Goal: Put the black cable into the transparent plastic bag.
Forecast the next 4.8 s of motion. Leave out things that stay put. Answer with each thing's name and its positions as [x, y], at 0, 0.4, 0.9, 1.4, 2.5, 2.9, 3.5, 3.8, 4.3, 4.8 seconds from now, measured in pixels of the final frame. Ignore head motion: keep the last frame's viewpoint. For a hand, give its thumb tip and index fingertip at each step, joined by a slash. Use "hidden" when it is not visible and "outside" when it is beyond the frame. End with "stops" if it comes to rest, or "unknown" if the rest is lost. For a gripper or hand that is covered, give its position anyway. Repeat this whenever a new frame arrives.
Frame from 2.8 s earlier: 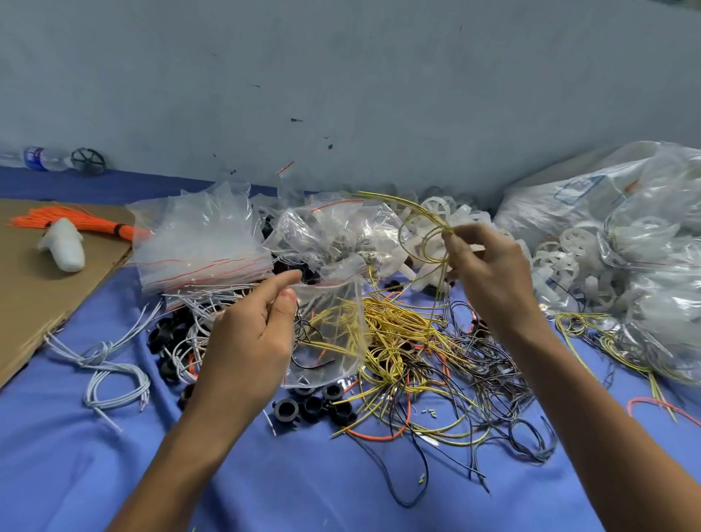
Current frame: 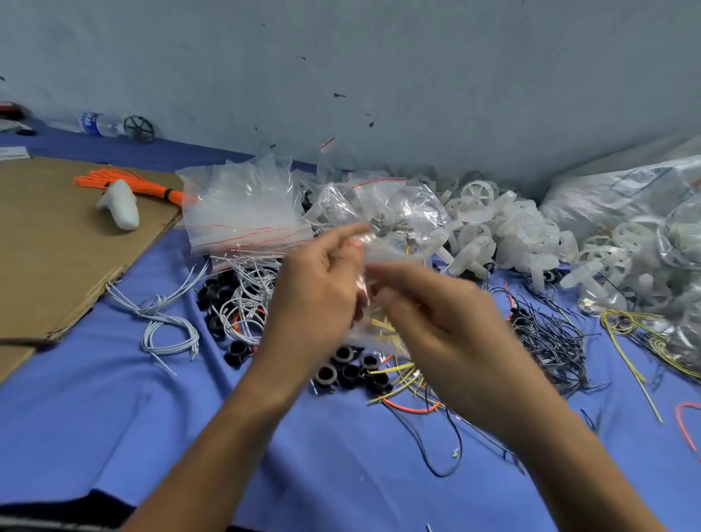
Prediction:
clear zip bag: [378, 296] [390, 291] [385, 300] [384, 303] [388, 298] [374, 300] [370, 291] [386, 305] [341, 240] [325, 266]
black plastic cap: [325, 375] [324, 382] [532, 340] hidden hidden hidden hidden hidden hidden hidden
white plastic wheel parts: hidden hidden [484, 253] [475, 247] [564, 196] [441, 269] [370, 286] [367, 321] [329, 279] [304, 323]
left hand: [356, 241]/[372, 225] [341, 243]/[363, 226] [346, 242]/[367, 224] [346, 244]/[368, 228] [352, 246]/[371, 229] [345, 240]/[362, 230] [349, 239]/[361, 225] [361, 243]/[375, 231] [300, 269]/[293, 216] [262, 198]/[251, 147]
right hand: [390, 284]/[367, 283] [346, 407]/[321, 382] [463, 327]/[445, 342] [479, 254]/[466, 237] [582, 204]/[549, 191] [456, 273]/[425, 276] [396, 292]/[394, 241] [390, 285]/[393, 233] [373, 152]/[351, 151] [399, 208]/[380, 203]

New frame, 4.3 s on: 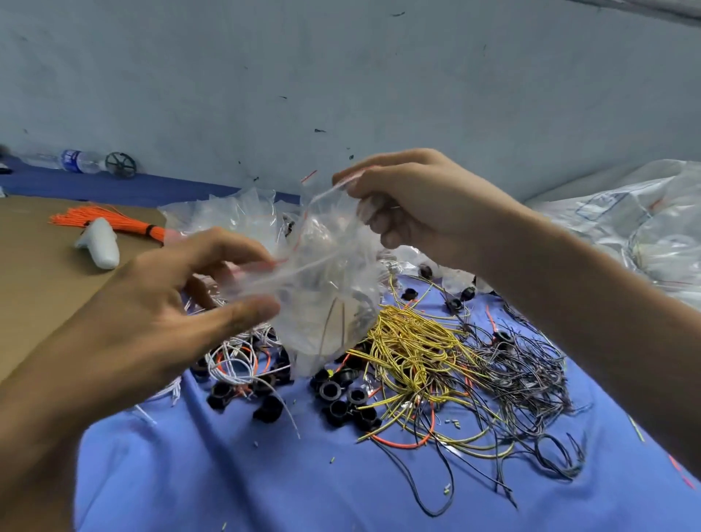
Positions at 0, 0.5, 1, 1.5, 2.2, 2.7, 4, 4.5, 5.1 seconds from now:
clear zip bag: [323, 280] [308, 305] [305, 317] [323, 317] [331, 345] [337, 320] [378, 327] [396, 365] [388, 395]
coiled yellow cable: hidden [292, 373] [299, 389] [295, 385] [307, 392] hidden hidden hidden [359, 466]
white plastic wheel parts: [312, 318] [289, 363] [289, 374] [295, 361] [306, 365] [312, 355] hidden [366, 407] [354, 431]
small bag of dark hardware: hidden hidden hidden [382, 231] [340, 196] [357, 276] [366, 343] [380, 362] [374, 372]
left hand: [282, 313]/[275, 260] [244, 246]/[233, 195] [250, 274]/[255, 255] [288, 296]/[307, 218] [328, 297]/[322, 224] [323, 302]/[319, 202] [302, 296]/[296, 288] [328, 287]/[328, 270] [316, 298]/[322, 262]
right hand: [351, 194]/[330, 193] [378, 245]/[359, 239] [365, 194]/[360, 200] [397, 229]/[401, 239] [390, 121]/[381, 141] [375, 211]/[376, 224] [437, 277]/[450, 297] [314, 301]/[323, 274] [319, 289]/[328, 288]

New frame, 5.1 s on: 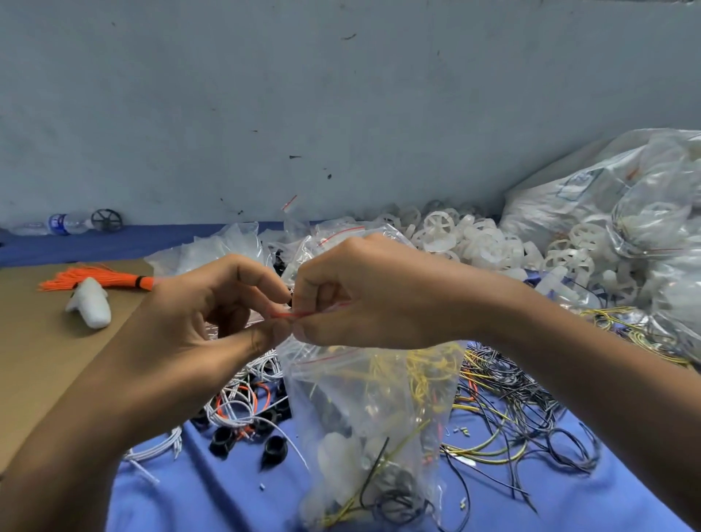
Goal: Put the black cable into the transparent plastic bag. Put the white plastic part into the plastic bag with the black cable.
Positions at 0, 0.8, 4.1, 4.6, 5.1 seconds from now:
clear zip bag: [372, 422] [372, 429] hidden [634, 292] [634, 292]
left hand: [288, 335]/[288, 299] [295, 342]/[289, 329] unknown

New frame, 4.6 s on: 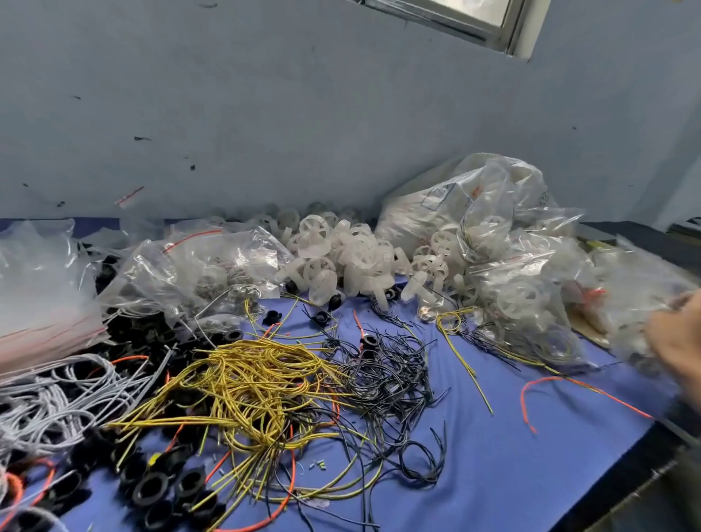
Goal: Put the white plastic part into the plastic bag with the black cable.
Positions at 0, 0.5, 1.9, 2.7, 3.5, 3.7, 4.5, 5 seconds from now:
clear zip bag: [44, 296] [44, 296] outside outside [57, 418] [66, 414] [43, 508] [38, 485]
coiled yellow cable: hidden hidden hidden hidden [299, 290] [231, 323] [284, 401] outside

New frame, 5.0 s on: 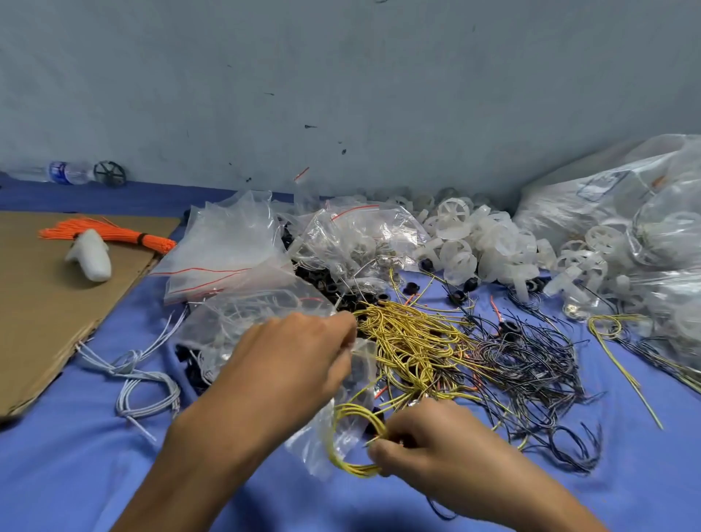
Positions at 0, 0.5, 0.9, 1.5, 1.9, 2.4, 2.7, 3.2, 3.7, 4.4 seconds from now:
clear zip bag: [290, 362] [320, 311] [318, 251] [248, 266] [243, 261] [256, 270] [290, 307] [296, 344] [331, 338] [327, 336]
coiled yellow cable: [357, 439] [272, 319] [249, 321] [208, 325] [204, 327] [211, 333] hidden hidden hidden hidden
coiled white cable: [235, 366] [235, 366] [235, 366] [235, 366] [234, 363] [350, 310] [320, 316] hidden hidden hidden
black cable: hidden hidden hidden hidden hidden hidden hidden [514, 366] [515, 361] [529, 319]
left hand: [358, 341]/[348, 331] [395, 400]/[408, 369] [298, 310]/[298, 295] [189, 217]/[199, 211] [193, 221]/[202, 211] [219, 235]/[223, 217] [277, 278]/[288, 250] [304, 288]/[320, 272] [323, 295]/[336, 281] [318, 296]/[334, 278]
right hand: [373, 439]/[384, 449] [404, 457]/[382, 445] unknown

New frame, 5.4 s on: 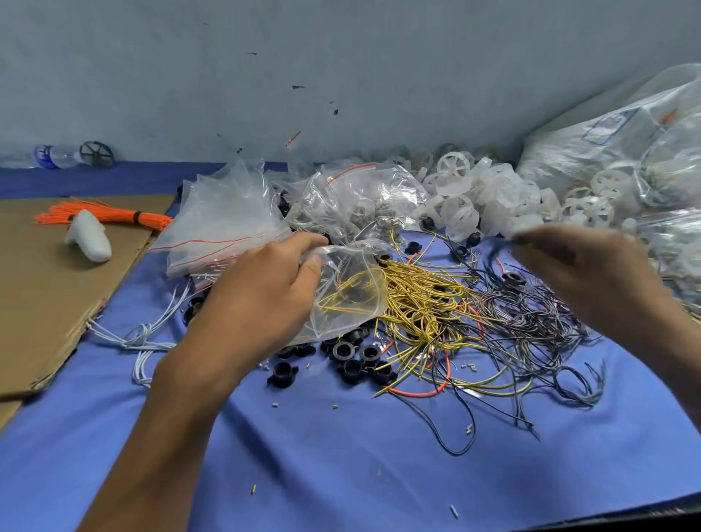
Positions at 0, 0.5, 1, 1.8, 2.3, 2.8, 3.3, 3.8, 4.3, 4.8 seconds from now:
clear zip bag: [334, 294] [233, 304] [235, 307] [328, 293] [327, 291] [327, 290] [333, 287] [333, 287] [330, 300] [321, 303]
black plastic cap: [461, 252] [461, 252] [461, 252] [464, 252] [474, 147] hidden hidden hidden hidden hidden
white plastic wheel parts: hidden hidden hidden hidden hidden [511, 193] [507, 200] [522, 199] [362, 235] [346, 256]
left hand: [318, 252]/[333, 232] [346, 278]/[357, 254] [329, 262]/[341, 234] [297, 232]/[304, 213] [283, 224]/[293, 210] [286, 229]/[298, 214] [291, 233]/[304, 218] [294, 230]/[303, 215] [313, 230]/[323, 229] [298, 225]/[303, 215]
right hand: [516, 256]/[507, 243] [331, 323]/[320, 315] [327, 300]/[314, 313] [462, 265]/[467, 257] [473, 159]/[475, 154] [449, 249]/[447, 239] [488, 225]/[505, 236] [539, 193]/[533, 204] [396, 243]/[360, 249] [376, 267]/[376, 289]

